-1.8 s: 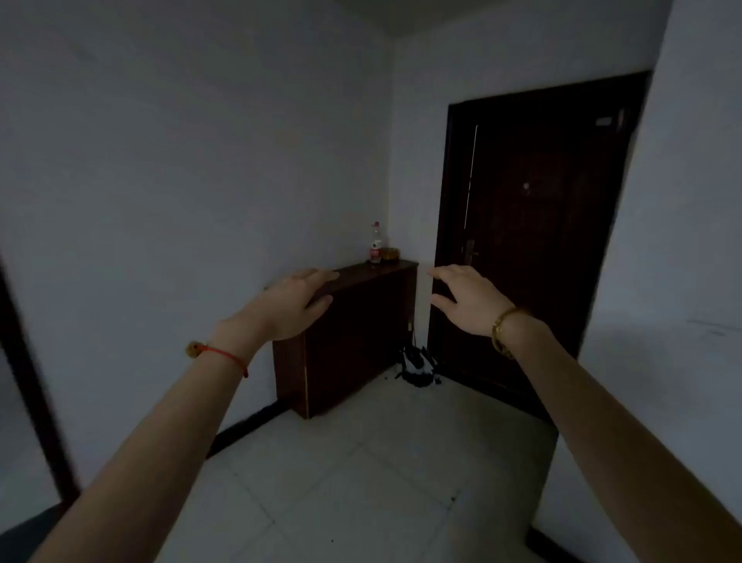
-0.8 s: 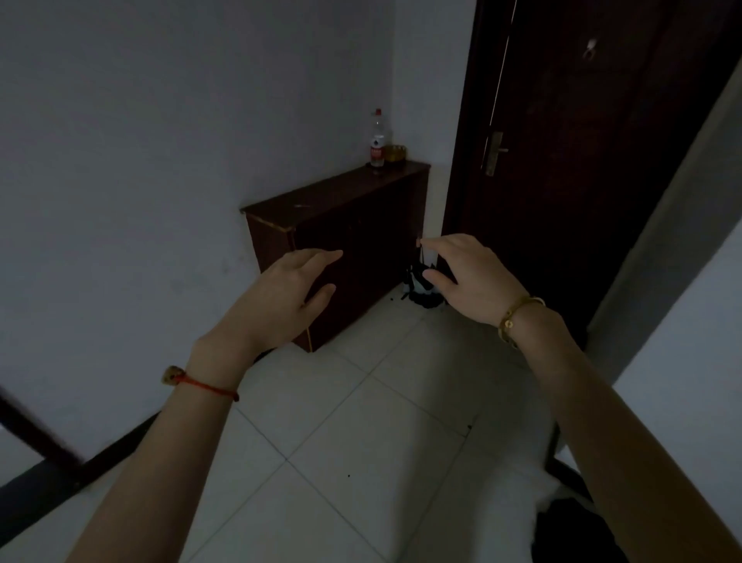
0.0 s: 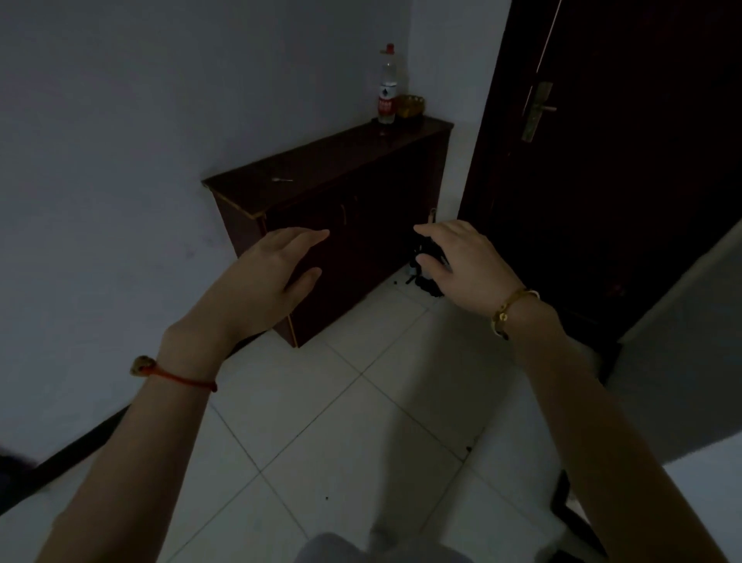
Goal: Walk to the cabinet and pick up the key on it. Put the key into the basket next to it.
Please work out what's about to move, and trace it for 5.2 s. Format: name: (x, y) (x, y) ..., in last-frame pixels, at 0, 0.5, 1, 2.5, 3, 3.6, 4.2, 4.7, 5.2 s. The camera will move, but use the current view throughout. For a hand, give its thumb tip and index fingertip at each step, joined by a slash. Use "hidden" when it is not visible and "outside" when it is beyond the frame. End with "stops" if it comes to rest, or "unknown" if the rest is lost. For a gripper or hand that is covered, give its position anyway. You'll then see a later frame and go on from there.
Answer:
brass key: (282, 180) (282, 180) (282, 180) (282, 180) (282, 180) (274, 178) (280, 180) (280, 160) (306, 146)
left hand: (318, 268)/(326, 226) (325, 227)/(327, 198) (311, 171)/(312, 152) (294, 142)/(287, 131) (276, 155)/(269, 149) (276, 174)/(274, 173) (278, 175)/(276, 176) (287, 163)/(288, 165) (309, 149)/(311, 151)
right hand: (421, 253)/(419, 224) (401, 216)/(400, 201) (364, 161)/(362, 151) (320, 130)/(312, 126) (292, 143)/(286, 142) (274, 172)/(272, 172) (275, 176)/(273, 171) (281, 152)/(282, 154) (309, 136)/(309, 137)

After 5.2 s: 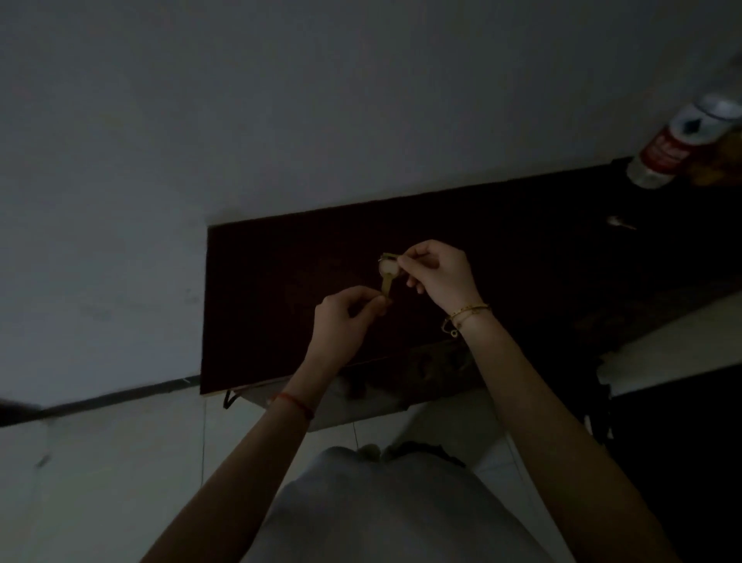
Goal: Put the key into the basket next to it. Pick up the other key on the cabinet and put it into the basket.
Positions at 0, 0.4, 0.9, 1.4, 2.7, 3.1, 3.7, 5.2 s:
brass key: (388, 273) (480, 292) (653, 337) outside outside outside outside outside
left hand: (381, 299)/(387, 301) (463, 320)/(468, 319) (626, 362)/(630, 363) outside outside outside outside/(736, 148) outside
right hand: (401, 260)/(403, 260) (496, 283)/(497, 282) (669, 328)/(669, 330) outside outside outside (736, 140)/(722, 144) outside

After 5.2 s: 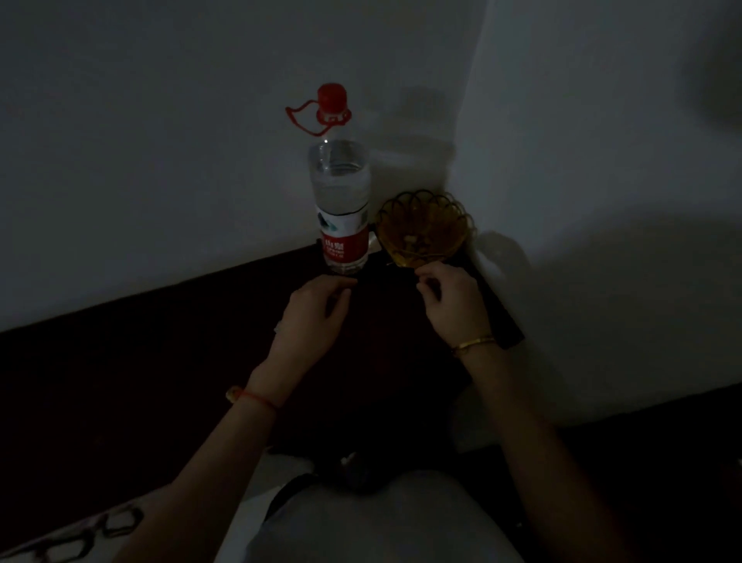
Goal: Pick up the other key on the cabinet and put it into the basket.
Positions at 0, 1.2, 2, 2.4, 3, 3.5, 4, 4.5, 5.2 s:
silver square-headed key: (289, 326) (289, 326) (284, 324) (285, 320) (231, 330) (282, 334) (406, 289) (430, 216) hidden
left hand: (346, 292)/(355, 280) (143, 356)/(161, 340) (202, 344)/(218, 332) (209, 342)/(224, 329) (214, 356)/(213, 362) (260, 358)/(265, 362) (392, 311)/(401, 303) (421, 234)/(423, 221) (401, 246)/(406, 237)
right hand: (422, 284)/(419, 273) (272, 338)/(275, 328) (276, 324)/(287, 324) (278, 318)/(287, 322) (226, 332)/(224, 333) (290, 330)/(285, 329) (418, 282)/(417, 282) (441, 202)/(439, 206) (429, 222)/(434, 221)

